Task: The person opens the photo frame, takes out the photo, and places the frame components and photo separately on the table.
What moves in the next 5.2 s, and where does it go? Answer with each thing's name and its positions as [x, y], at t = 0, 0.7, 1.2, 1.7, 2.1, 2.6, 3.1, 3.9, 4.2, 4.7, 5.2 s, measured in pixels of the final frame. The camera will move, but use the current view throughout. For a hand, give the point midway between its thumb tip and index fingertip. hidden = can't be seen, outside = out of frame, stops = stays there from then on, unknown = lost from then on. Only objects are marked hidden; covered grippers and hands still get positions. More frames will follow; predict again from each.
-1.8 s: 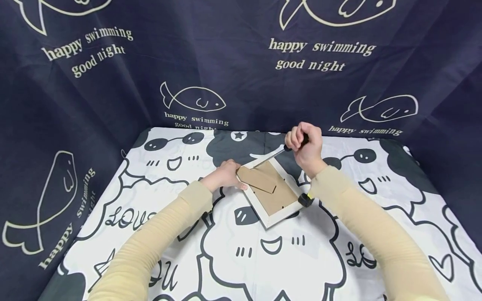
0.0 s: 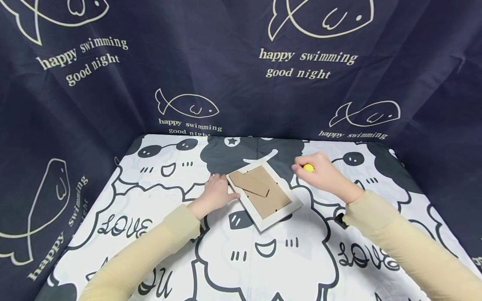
black and yellow screwdriver: [307, 171] [279, 163] [277, 161] [273, 161] [272, 161] [273, 161] [274, 161] [281, 159] [284, 160] [289, 160] [295, 162]
left hand: [236, 187] [245, 207] [258, 214] [268, 230] [269, 230] [269, 231] [267, 231] [265, 228] [262, 227] [258, 224] [253, 216]
right hand: [304, 172] [274, 165] [273, 159] [267, 158] [266, 159] [267, 160] [268, 161] [274, 160] [278, 160] [284, 162] [290, 164]

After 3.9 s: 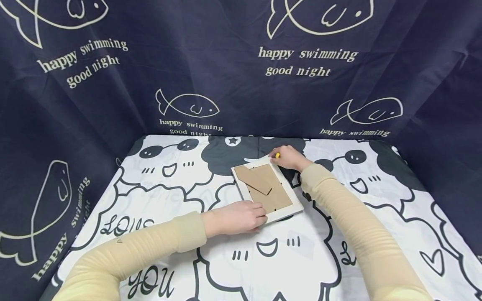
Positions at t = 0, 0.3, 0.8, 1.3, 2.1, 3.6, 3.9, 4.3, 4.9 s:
black and yellow screwdriver: [282, 158] [285, 159] [290, 159] [296, 161] [300, 162] [305, 170] stops
left hand: [266, 227] [263, 226] [258, 223] [253, 216] [249, 213] [235, 197] [236, 196] [235, 191] [232, 193]
right hand: [275, 159] [278, 159] [285, 160] [291, 163] [294, 165] [300, 175] stops

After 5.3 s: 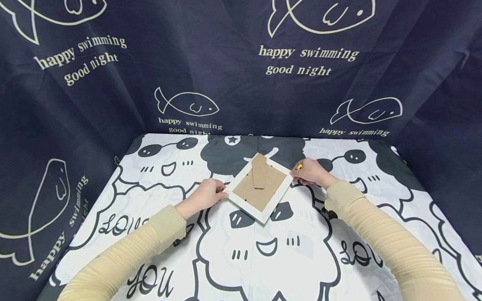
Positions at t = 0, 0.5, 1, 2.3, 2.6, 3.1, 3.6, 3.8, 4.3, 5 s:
black and yellow screwdriver: [304, 170] [304, 171] [306, 172] [310, 183] [310, 183] [309, 182] [310, 182] [313, 179] [325, 176] [315, 163]
left hand: [231, 195] [230, 194] [231, 189] [231, 179] [231, 178] [231, 180] [234, 187] stops
right hand: [298, 174] [299, 176] [301, 178] [305, 189] [305, 188] [305, 187] [305, 184] [306, 179] [308, 159] [332, 144]

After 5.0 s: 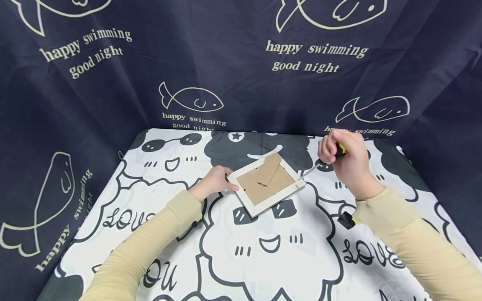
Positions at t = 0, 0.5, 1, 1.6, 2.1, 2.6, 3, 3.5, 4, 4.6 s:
black and yellow screwdriver: [322, 161] [308, 171] [290, 177] [287, 182] [287, 184] [286, 188] [282, 191] [278, 178] [282, 154] [272, 134]
right hand: [341, 143] [339, 172] [312, 181] [305, 191] [307, 195] [303, 202] [297, 208] [294, 187] [289, 141] [283, 112]

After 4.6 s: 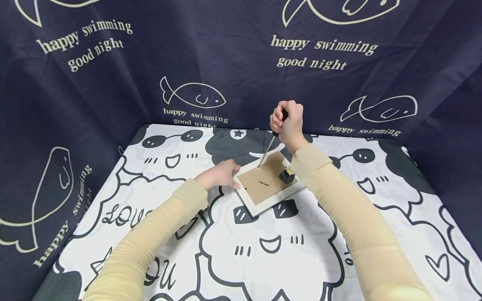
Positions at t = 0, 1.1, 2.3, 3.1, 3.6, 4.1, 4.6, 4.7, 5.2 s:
black and yellow screwdriver: [276, 133] [271, 124] [290, 172] [292, 180] [309, 174] [312, 161] [300, 158] [300, 157] [304, 154]
right hand: [287, 110] [280, 96] [309, 174] [311, 189] [325, 177] [314, 159] [297, 154] [295, 154] [289, 153]

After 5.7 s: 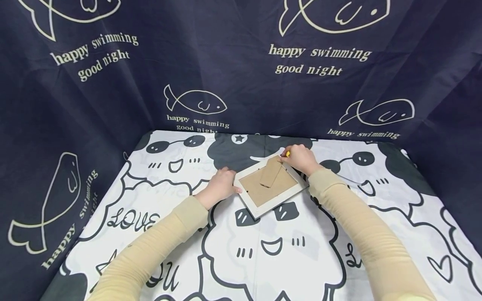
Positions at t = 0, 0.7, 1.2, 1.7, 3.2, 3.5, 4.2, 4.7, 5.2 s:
black and yellow screwdriver: [301, 159] [292, 155] [291, 156] [291, 156] [293, 158] [295, 159] [299, 161] [303, 164] [306, 168]
left hand: [242, 184] [237, 193] [248, 212] [254, 218] [252, 216] [251, 216] [247, 212] stops
right hand: [286, 158] [285, 158] [284, 157] [283, 156] [285, 157] [288, 158] [291, 161] [295, 165] [299, 167]

